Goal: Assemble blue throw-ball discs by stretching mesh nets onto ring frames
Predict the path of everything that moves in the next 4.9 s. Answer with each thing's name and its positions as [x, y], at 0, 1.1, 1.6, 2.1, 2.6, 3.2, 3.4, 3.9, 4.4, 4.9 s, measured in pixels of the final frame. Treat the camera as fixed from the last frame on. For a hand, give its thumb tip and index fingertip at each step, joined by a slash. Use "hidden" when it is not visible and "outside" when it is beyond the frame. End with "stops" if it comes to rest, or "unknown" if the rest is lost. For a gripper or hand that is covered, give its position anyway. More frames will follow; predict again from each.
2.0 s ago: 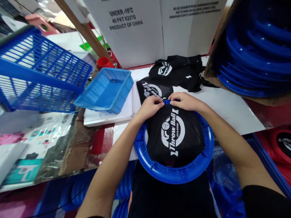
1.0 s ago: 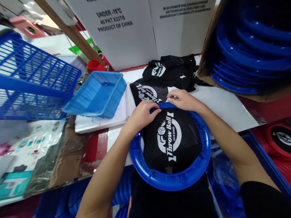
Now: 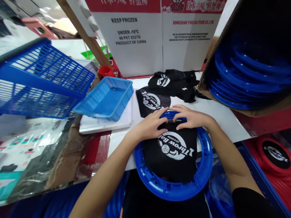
blue ring frame with black Throw Ball mesh net: [173, 154] [174, 150] [179, 150] [178, 149] [179, 150] [179, 150] [179, 150] [179, 149] [177, 150] [176, 152]
left hand: [166, 130]/[167, 125] [159, 117]/[158, 118] [158, 118]/[156, 121] [161, 121]/[159, 123] [159, 120]/[157, 121] [156, 119]/[154, 122] [156, 119]/[155, 122] [158, 119]/[157, 121] [166, 119]/[167, 119] [161, 117]/[162, 115]
right hand: [176, 130]/[173, 125] [179, 117]/[178, 118] [181, 113]/[180, 116] [180, 113]/[180, 116] [180, 113]/[180, 116] [180, 114]/[180, 116] [180, 114]/[179, 116] [179, 113]/[178, 116] [174, 116]/[175, 117] [171, 114]/[172, 116]

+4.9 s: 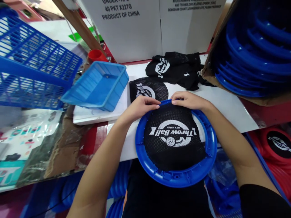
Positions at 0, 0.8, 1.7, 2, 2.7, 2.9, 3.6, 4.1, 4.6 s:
blue ring frame with black Throw Ball mesh net: [176, 142] [176, 143] [177, 143] [175, 143] [175, 144] [175, 144] [175, 144] [175, 144] [172, 147]
left hand: [160, 107]/[161, 105] [160, 107]/[161, 108] [159, 110]/[161, 112] [162, 111]/[161, 113] [164, 108]/[161, 112] [164, 106]/[165, 108] [163, 106]/[164, 108] [168, 109]/[169, 109] [166, 110]/[162, 110]
right hand: [171, 103]/[172, 105] [171, 104]/[171, 105] [170, 104]/[171, 106] [171, 105]/[171, 106] [170, 105]/[171, 107] [171, 105]/[171, 107] [171, 105]/[172, 107] [171, 104]/[172, 105] [176, 107]/[177, 110]

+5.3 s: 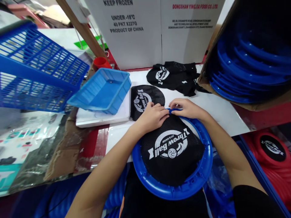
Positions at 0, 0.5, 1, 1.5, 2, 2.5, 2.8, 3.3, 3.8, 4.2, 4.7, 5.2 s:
blue ring frame with black Throw Ball mesh net: [172, 153] [170, 145] [169, 140] [175, 142] [174, 141] [175, 140] stops
left hand: [168, 115]/[167, 116] [163, 116]/[158, 112] [160, 115]/[154, 114] [157, 117]/[154, 117] [154, 113]/[155, 114] [155, 112]/[155, 113] [156, 112]/[156, 110] [155, 114]/[155, 112] [155, 115]/[157, 113] [155, 115]/[157, 113] [155, 115]/[158, 114] [163, 116]/[164, 115]
right hand: [171, 112]/[171, 112] [175, 122]/[179, 120] [178, 122]/[178, 116] [182, 119]/[183, 115] [181, 115]/[184, 112] [182, 108]/[184, 108] [182, 107]/[184, 107] [182, 107]/[184, 107] [183, 107]/[185, 108] [183, 108]/[185, 108] [182, 106]/[182, 107] [181, 106]/[177, 108]

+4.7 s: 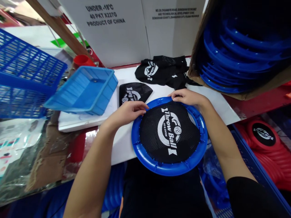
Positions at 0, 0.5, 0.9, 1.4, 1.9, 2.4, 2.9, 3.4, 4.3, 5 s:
left hand: [145, 112]/[149, 111] [154, 112]/[155, 111] [156, 116]/[155, 115] [152, 108]/[151, 108] [151, 106]/[152, 104] [152, 106]/[151, 104] [152, 106]/[151, 105] [152, 105]/[152, 104] [153, 103]/[154, 104] [160, 115]/[159, 109]
right hand: [173, 101]/[173, 101] [172, 101]/[168, 103] [167, 112]/[167, 110] [166, 104]/[167, 104] [166, 101]/[167, 102] [166, 100]/[167, 103] [166, 101]/[167, 104] [167, 101]/[167, 104] [168, 99]/[163, 101] [167, 113]/[158, 110]

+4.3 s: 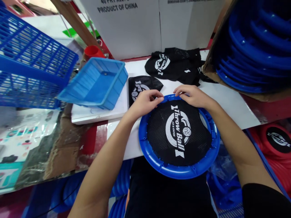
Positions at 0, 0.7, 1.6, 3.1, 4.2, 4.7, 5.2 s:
left hand: [164, 100]/[164, 101] [171, 113]/[169, 107] [165, 103]/[166, 104] [164, 102]/[167, 99] [168, 103]/[167, 103] [164, 101]/[164, 101] [167, 105]/[158, 110]
right hand: [180, 96]/[175, 99] [178, 112]/[168, 107] [170, 102]/[168, 104] [168, 99]/[167, 103] [166, 98]/[165, 101] [180, 94]/[181, 96] [185, 112]/[180, 105]

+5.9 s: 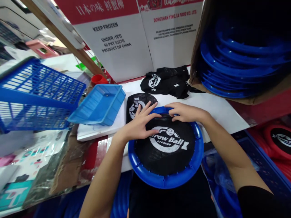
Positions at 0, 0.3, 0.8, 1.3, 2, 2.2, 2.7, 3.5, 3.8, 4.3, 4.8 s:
blue ring frame with black Throw Ball mesh net: [166, 147] [166, 148] [172, 152] stops
left hand: [158, 130]/[161, 118] [160, 130]/[156, 122] [155, 121]/[152, 123] [154, 119]/[153, 122] [153, 120]/[153, 122] [153, 120]/[153, 122] [159, 121]/[159, 119] [161, 123]/[163, 123] [159, 118]/[159, 119] [158, 116]/[159, 112] [158, 115]/[158, 112]
right hand: [172, 120]/[174, 121] [171, 121]/[172, 120] [170, 116]/[171, 115] [168, 113]/[171, 114] [167, 113]/[170, 114] [167, 113]/[170, 114] [169, 114]/[165, 114] [167, 124]/[165, 124] [163, 121]/[163, 122] [161, 114]/[162, 115] [163, 115]/[163, 115]

